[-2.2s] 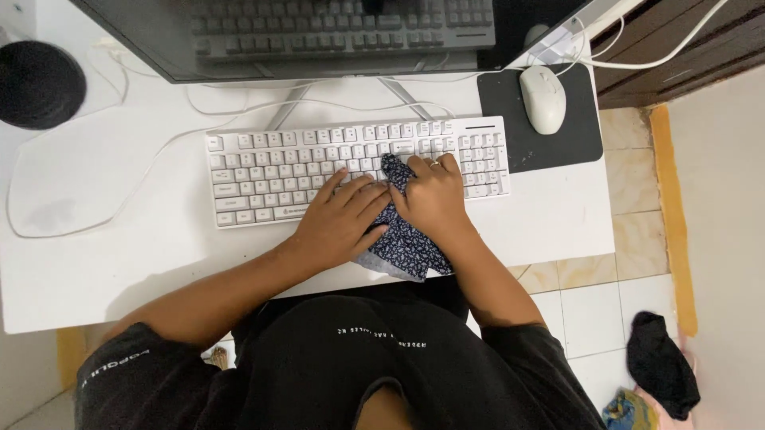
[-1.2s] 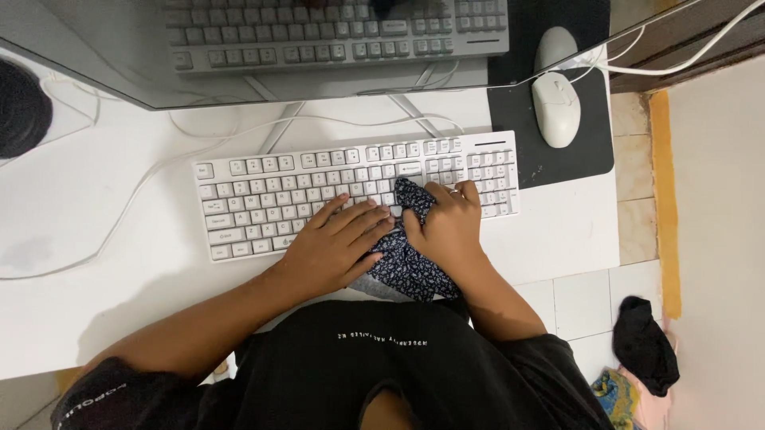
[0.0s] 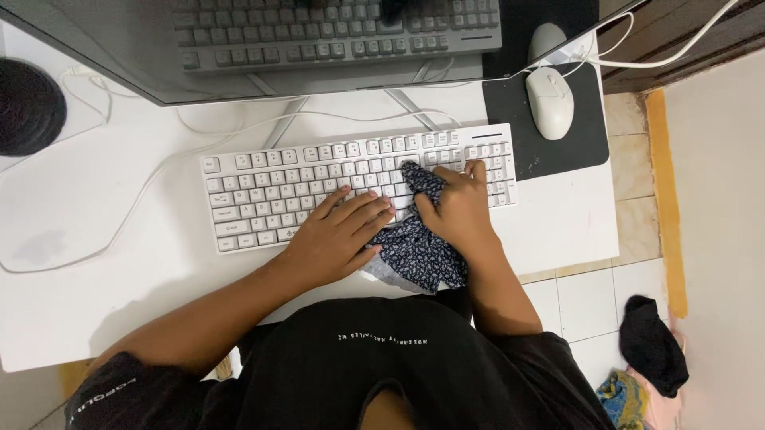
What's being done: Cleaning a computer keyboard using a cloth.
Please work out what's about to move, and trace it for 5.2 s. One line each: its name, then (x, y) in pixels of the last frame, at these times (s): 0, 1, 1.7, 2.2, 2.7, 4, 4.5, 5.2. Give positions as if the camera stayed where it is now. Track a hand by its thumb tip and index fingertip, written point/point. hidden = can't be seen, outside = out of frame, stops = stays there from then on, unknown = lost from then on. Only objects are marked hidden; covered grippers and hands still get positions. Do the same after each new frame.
right hand: (423, 198)/(439, 199) (429, 189)/(448, 193) (417, 197)/(435, 199) (418, 193)/(432, 188) (419, 202)/(439, 209) (433, 195)/(450, 187) (430, 194)/(448, 188) (426, 196)/(444, 188)

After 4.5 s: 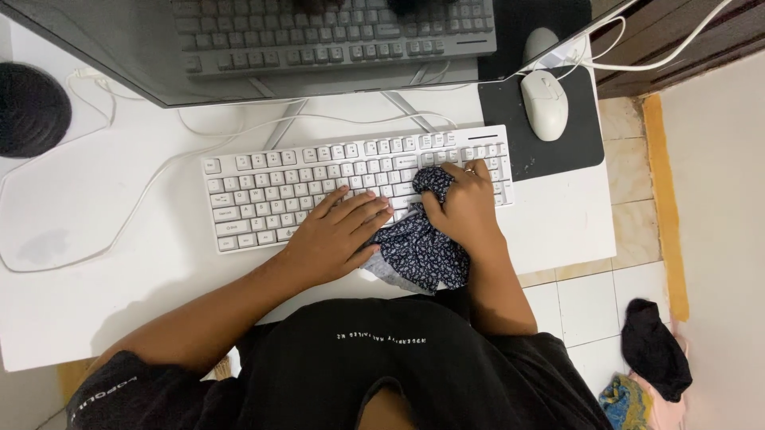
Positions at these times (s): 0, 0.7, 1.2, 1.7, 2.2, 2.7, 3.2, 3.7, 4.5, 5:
dark blue floral cloth: (423, 241) (422, 240) (413, 244) (423, 241) (422, 241) (418, 242) (413, 247) stops
right hand: (429, 195)/(446, 189) (425, 197)/(442, 189) (412, 209)/(429, 205) (434, 189)/(449, 186) (430, 189)/(444, 190) (421, 200)/(436, 187) (409, 212)/(422, 205) (409, 208)/(429, 208) (400, 213)/(412, 198) (404, 211)/(422, 206)

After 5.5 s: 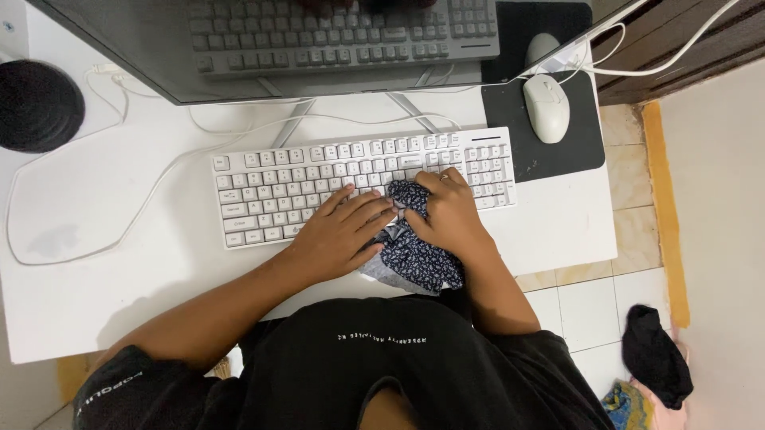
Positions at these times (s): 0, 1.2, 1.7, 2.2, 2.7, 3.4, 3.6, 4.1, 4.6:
right hand: (411, 212)/(429, 212) (406, 222)/(422, 214) (401, 221)/(415, 214) (405, 220)/(420, 212) (402, 218)/(417, 212) (402, 221)/(415, 214) (400, 223)/(409, 212) stops

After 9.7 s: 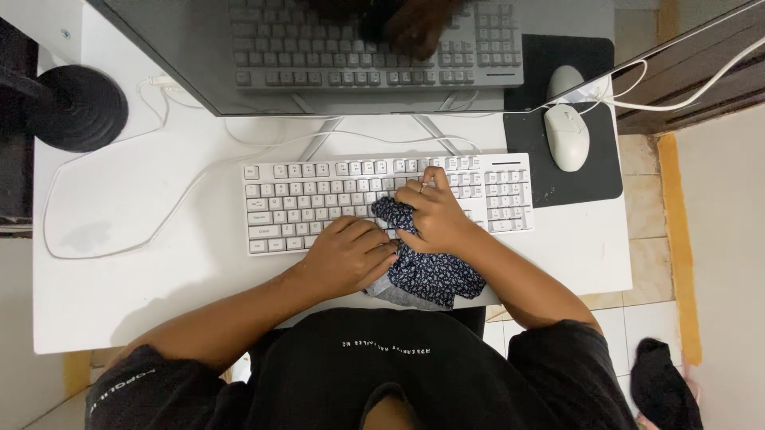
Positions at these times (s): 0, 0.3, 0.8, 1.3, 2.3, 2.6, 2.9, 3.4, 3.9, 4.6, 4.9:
dark blue floral cloth: (423, 263) (422, 262) (422, 263) (420, 261) (417, 258) (415, 259) (415, 259) (414, 259) (410, 266) (401, 268) (401, 266)
left hand: (392, 258)/(391, 248) (393, 258)/(389, 247) (389, 250)/(375, 245) (390, 253)/(370, 247) (390, 252)/(366, 251) (390, 251)/(368, 251) (390, 251)/(369, 250) (385, 256)/(369, 251) (351, 271)/(359, 249) (340, 259)/(346, 247) (342, 258)/(346, 246)
right hand: (404, 233)/(424, 226) (400, 232)/(421, 228) (401, 234)/(422, 230) (401, 228)/(418, 227) (396, 224)/(415, 220) (393, 230)/(412, 226) (393, 232)/(406, 222) (392, 230)/(409, 223) (384, 233)/(402, 222) stops

